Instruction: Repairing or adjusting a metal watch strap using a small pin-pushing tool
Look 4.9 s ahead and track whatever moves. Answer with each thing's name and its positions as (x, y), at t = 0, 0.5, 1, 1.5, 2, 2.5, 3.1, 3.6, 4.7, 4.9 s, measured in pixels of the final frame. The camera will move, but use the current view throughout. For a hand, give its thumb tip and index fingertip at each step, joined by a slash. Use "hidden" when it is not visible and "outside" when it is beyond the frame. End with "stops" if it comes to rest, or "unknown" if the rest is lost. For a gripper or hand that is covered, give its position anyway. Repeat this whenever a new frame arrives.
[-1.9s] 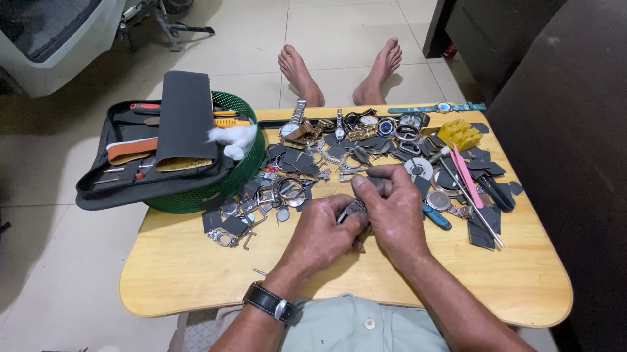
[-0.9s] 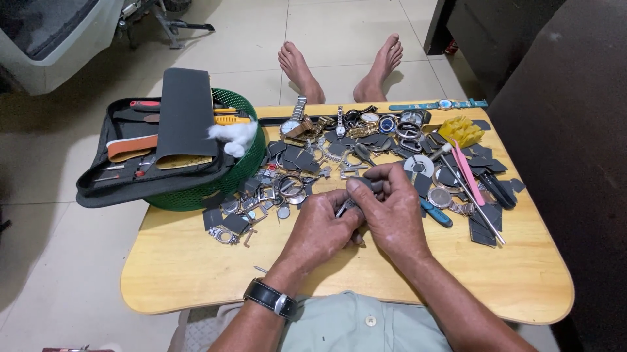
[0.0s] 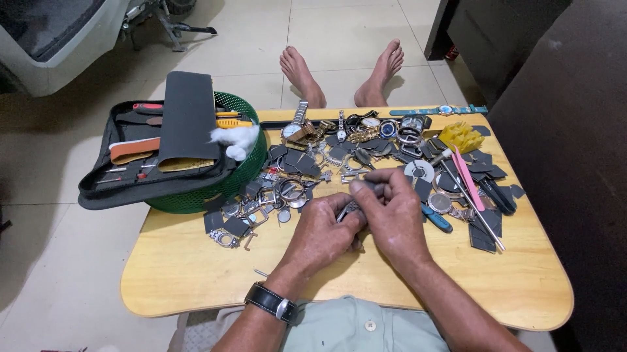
small dark grey sandpaper piece: (374, 189) (379, 188) (379, 186) (360, 193) (354, 201) (355, 196) (355, 194) (368, 187) (375, 190) (371, 194)
left hand: (359, 217)/(365, 218) (362, 224)/(369, 223) (362, 224)/(369, 222) (356, 212)/(363, 214) (337, 187)/(351, 193) (339, 188)/(353, 206) (338, 189)/(350, 205) (341, 190)/(353, 201) stops
right hand: (356, 183)/(367, 178) (360, 182)/(371, 176) (361, 182)/(374, 174) (363, 181)/(370, 179) (353, 188)/(361, 183) (360, 190)/(366, 180) (352, 190)/(355, 179) (370, 180)/(371, 171) (360, 185)/(366, 179) (358, 188)/(357, 182)

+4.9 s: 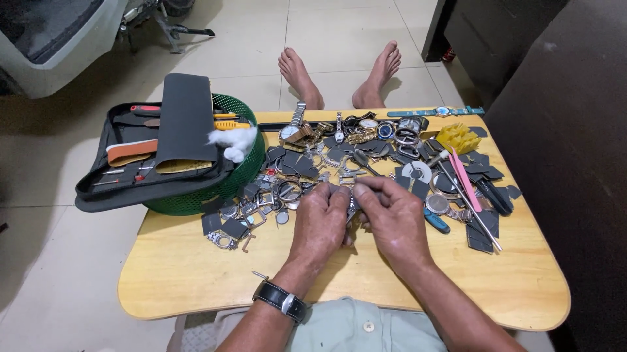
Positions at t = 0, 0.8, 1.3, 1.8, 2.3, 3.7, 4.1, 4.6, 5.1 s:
small dark grey sandpaper piece: (370, 195) (360, 200) (354, 201) (366, 198) (366, 195) (370, 189) (354, 197) (358, 192) (365, 193)
right hand: (358, 190)/(357, 183) (355, 192)/(362, 183) (357, 188)/(360, 183) (355, 193)/(364, 180) (356, 192)/(365, 174) (359, 193)/(365, 182) (359, 190)/(359, 182) (360, 185)/(362, 178) (367, 185)/(370, 179)

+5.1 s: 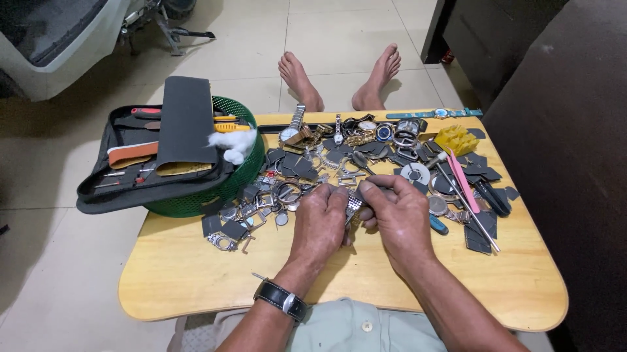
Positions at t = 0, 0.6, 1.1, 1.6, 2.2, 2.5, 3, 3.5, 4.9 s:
small dark grey sandpaper piece: (362, 194) (361, 191) (353, 202) (355, 200) (370, 192) (371, 192) (372, 189) (376, 189) (370, 191)
left hand: (342, 191)/(350, 207) (345, 197)/(352, 205) (349, 216)/(358, 209) (352, 216)/(360, 210) (350, 215)/(358, 211) (349, 215)/(357, 211) (351, 214)/(358, 209) (353, 213)/(358, 207) (343, 201)/(350, 200)
right hand: (364, 186)/(368, 180) (363, 183)/(366, 179) (347, 192)/(352, 185) (352, 187)/(360, 183) (345, 189)/(358, 183) (349, 190)/(363, 184) (350, 187)/(364, 178) (357, 184)/(365, 181) (355, 193)/(361, 180)

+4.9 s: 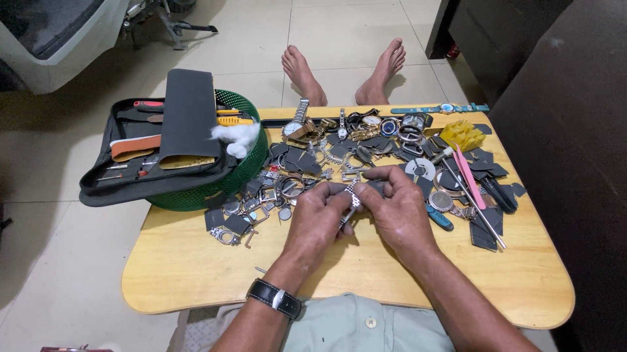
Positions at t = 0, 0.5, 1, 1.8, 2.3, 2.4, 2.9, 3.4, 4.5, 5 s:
left hand: (347, 197)/(354, 196) (342, 193)/(352, 194) (346, 194)/(356, 195) (339, 192)/(352, 193) (348, 196)/(358, 199) (346, 194)/(357, 195) (341, 193)/(352, 193) (359, 212)/(360, 197) (357, 203)/(347, 183) (350, 199)/(345, 183)
right hand: (359, 188)/(365, 176) (354, 190)/(363, 173) (361, 180)/(365, 172) (360, 187)/(364, 181) (363, 174)/(368, 172) (364, 176)/(366, 173) (361, 185)/(370, 170) (357, 182)/(370, 171) (358, 185)/(368, 169) (361, 188)/(367, 168)

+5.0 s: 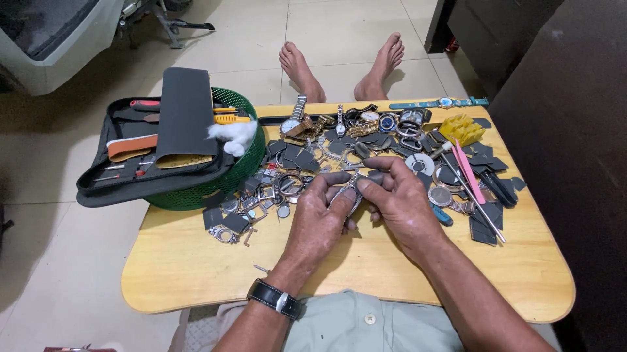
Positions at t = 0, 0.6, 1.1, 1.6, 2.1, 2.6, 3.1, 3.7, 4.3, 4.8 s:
silver metal link watch strap: (353, 191) (355, 191) (355, 190) (353, 184) (351, 193) (355, 199) (360, 201) (358, 199) (360, 198) (363, 199)
left hand: (349, 196)/(343, 179) (351, 193)/(349, 183) (347, 188)/(348, 184) (344, 187)/(345, 184) (345, 192)/(348, 184) (350, 195)/(356, 190) (355, 203)/(361, 195) (352, 199)/(358, 192) (353, 199)/(359, 190) (355, 203)/(361, 196)
right hand: (359, 184)/(366, 164) (363, 176)/(367, 169) (364, 175)/(367, 168) (356, 185)/(363, 163) (361, 175)/(369, 159) (359, 176)/(368, 164) (358, 172)/(369, 165) (357, 176)/(370, 167) (359, 174)/(371, 168) (364, 169)/(372, 165)

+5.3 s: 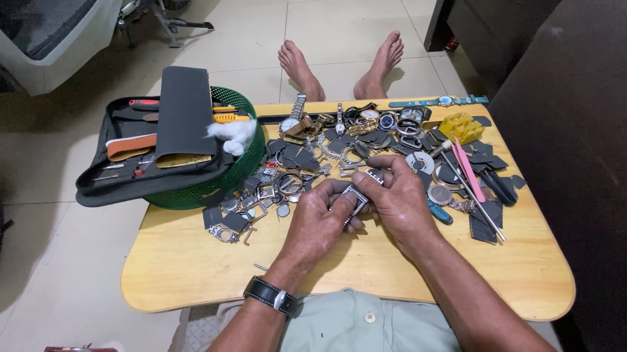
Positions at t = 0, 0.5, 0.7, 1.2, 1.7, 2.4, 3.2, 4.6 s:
left hand: (352, 197)/(357, 191) (344, 189)/(347, 183) (345, 189)/(350, 183) (342, 189)/(348, 183) (351, 197)/(360, 191) (351, 196)/(360, 188) (351, 194)/(357, 189) (346, 190)/(353, 195)

